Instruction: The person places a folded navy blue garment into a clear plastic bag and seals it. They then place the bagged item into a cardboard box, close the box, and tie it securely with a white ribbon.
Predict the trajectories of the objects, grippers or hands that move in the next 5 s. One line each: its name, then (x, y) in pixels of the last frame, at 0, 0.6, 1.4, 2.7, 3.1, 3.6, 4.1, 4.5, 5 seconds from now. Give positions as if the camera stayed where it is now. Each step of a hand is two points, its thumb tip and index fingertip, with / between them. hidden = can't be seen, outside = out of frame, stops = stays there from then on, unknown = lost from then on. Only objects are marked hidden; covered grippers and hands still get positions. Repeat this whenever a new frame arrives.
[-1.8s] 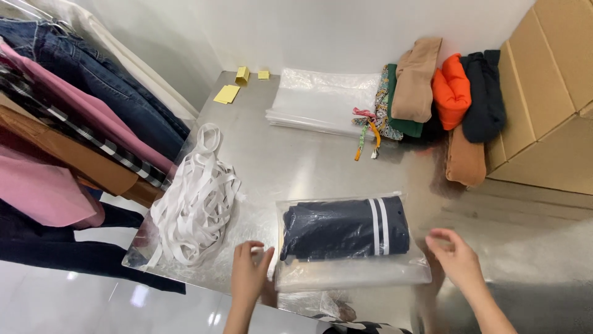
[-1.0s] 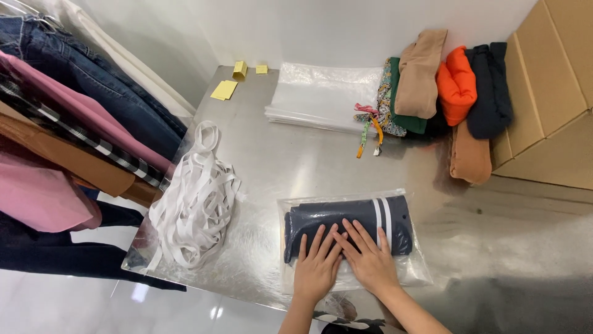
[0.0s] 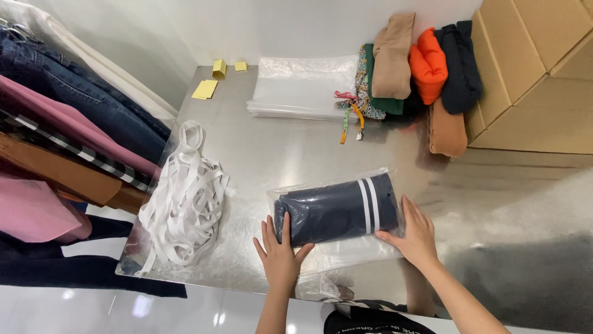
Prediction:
navy striped garment in clear plastic bag: (337, 220) (336, 222) (327, 211) hidden hidden hidden (338, 169) stops
brown cardboard mailer box: hidden hidden hidden outside outside hidden outside outside (585, 312)
left hand: (313, 243)/(287, 215) (284, 229)/(275, 231) (282, 222)/(279, 223) outside unknown
right hand: (377, 231)/(405, 195) (380, 206)/(386, 208) (374, 193)/(380, 181) outside outside unknown

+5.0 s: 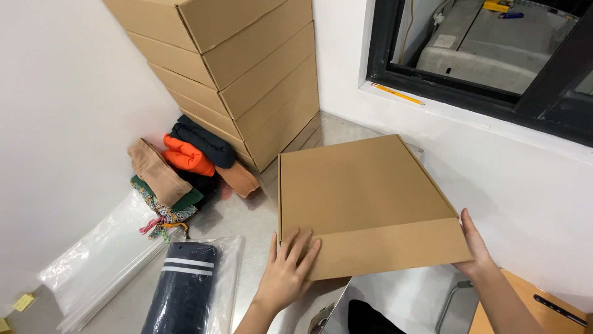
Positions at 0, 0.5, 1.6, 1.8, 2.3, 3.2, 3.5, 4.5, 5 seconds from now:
navy striped garment in clear plastic bag: (188, 292) (188, 292) (188, 292) (188, 292) (186, 303) (201, 328) (188, 332) (301, 200) (370, 179)
brown cardboard mailer box: (361, 202) (375, 199) (345, 138) (342, 139) (339, 168) stops
left hand: (304, 271)/(316, 240) (290, 196)/(305, 180) (296, 156)/(270, 148) (287, 166)/(262, 160) outside/(189, 328) outside outside (256, 228)/(257, 224) (315, 214)/(301, 206)
right hand: (463, 206)/(437, 216) (430, 201)/(438, 195) (369, 105)/(396, 72) (374, 107)/(404, 76) (245, 221)/(235, 216) (273, 274)/(275, 265) (214, 265)/(227, 260) (359, 162)/(354, 165) (388, 174)/(383, 166)

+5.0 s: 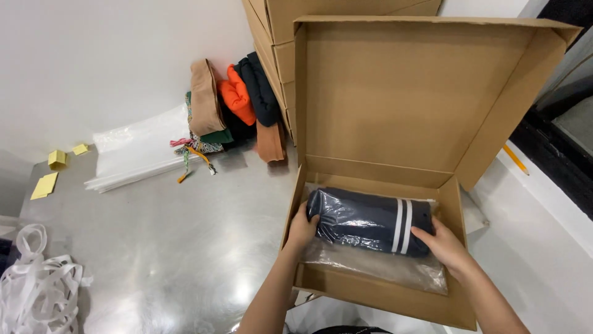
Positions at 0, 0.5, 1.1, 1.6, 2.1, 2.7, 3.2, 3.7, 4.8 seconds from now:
navy striped garment in clear plastic bag: (371, 230) (296, 253) (296, 253) (296, 253) (296, 253) hidden hidden hidden hidden
brown cardboard mailer box: (389, 172) (387, 178) (342, 182) (329, 195) (331, 219) (331, 227) (326, 227) (321, 233) (279, 179)
left hand: (317, 216)/(310, 200) (293, 221)/(296, 204) (255, 246)/(259, 223) (220, 242)/(224, 229) (183, 221)/(200, 203) (198, 227)/(220, 206) (255, 268)/(230, 238) (253, 277)/(248, 256) (121, 205)/(153, 167)
right hand: (415, 228)/(418, 215) (495, 153)/(498, 138) (434, 153)/(444, 135) (423, 180)/(415, 169) (453, 214)/(461, 201) (459, 267)/(434, 228) (426, 292)/(411, 269) (402, 247)/(403, 230) (455, 168)/(403, 145)

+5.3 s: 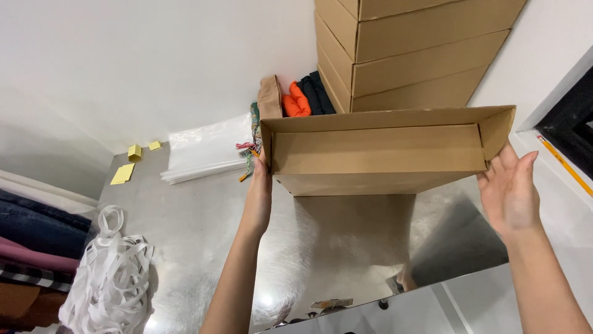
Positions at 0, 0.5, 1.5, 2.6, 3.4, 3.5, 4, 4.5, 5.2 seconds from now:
brown cardboard mailer box: (375, 156) (373, 153) (367, 222) (358, 196) stops
long white ribbon: hidden hidden hidden hidden (88, 308) (89, 323) outside outside outside
left hand: (255, 157)/(269, 135) (252, 145)/(285, 143) (286, 217)/(291, 218) (118, 306)/(120, 296) (73, 313)/(93, 307) (75, 329)/(100, 319) outside outside outside
right hand: (540, 153)/(493, 123) (534, 133)/(483, 134) (453, 210)/(443, 208) (156, 294)/(159, 275) (144, 304)/(149, 268) outside/(133, 278) outside outside outside

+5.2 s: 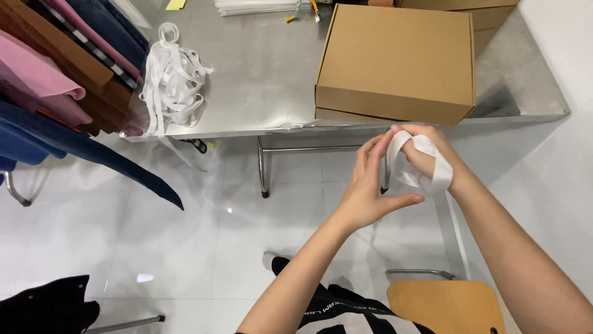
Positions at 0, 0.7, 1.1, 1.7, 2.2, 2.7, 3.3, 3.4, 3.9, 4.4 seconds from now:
long white ribbon: (419, 158) (397, 160) (390, 161) (373, 157) (371, 166) (376, 146) (380, 161) (381, 163) (407, 144) (402, 81)
left hand: (421, 201)/(389, 134) (389, 175)/(387, 173) (376, 212)/(377, 184) (333, 159)/(325, 166) (383, 149)/(377, 164) (341, 143)/(334, 158) (359, 163)/(350, 174) (354, 163)/(341, 174) (317, 137)/(304, 150) (311, 66)/(306, 73)
right hand: (387, 129)/(395, 152) (381, 134)/(382, 151) (382, 136)/(378, 149) (418, 164)/(417, 173) (407, 129)/(377, 152) (414, 147)/(418, 163) (402, 155)/(403, 166) (412, 159)/(413, 172) (497, 147)/(506, 159) (500, 99)/(499, 107)

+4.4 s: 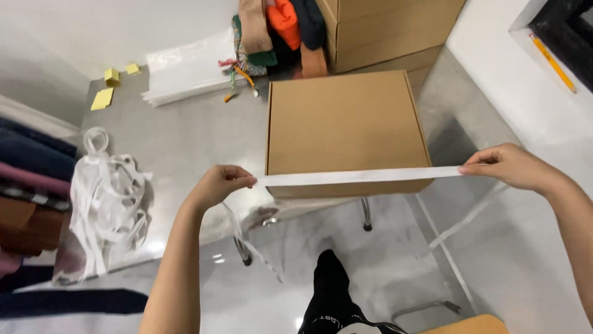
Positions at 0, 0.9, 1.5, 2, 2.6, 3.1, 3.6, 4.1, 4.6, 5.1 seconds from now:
brown cardboard mailer box: (345, 130) (345, 130) (347, 133) (354, 128) (361, 85) (362, 75) stops
long white ribbon: (357, 176) (348, 131) (348, 133) (349, 117) (263, 162) (267, 162) (310, 143) (331, 144) stops
left hand: (255, 184)/(251, 190) (269, 129)/(270, 137) (270, 129)/(272, 138) (265, 123)/(269, 129) (254, 125)/(259, 121) (258, 121)/(259, 127) (309, 140)/(313, 138) (334, 130)/(348, 138) (333, 121)/(351, 133) (333, 123)/(350, 133)
right hand: (461, 173)/(462, 179) (426, 132)/(424, 142) (423, 140)/(421, 143) (437, 129)/(435, 130) (448, 128)/(459, 124) (442, 114)/(445, 121) (363, 147)/(357, 146) (340, 152)/(340, 148) (339, 147)/(332, 151) (342, 157)/(333, 160)

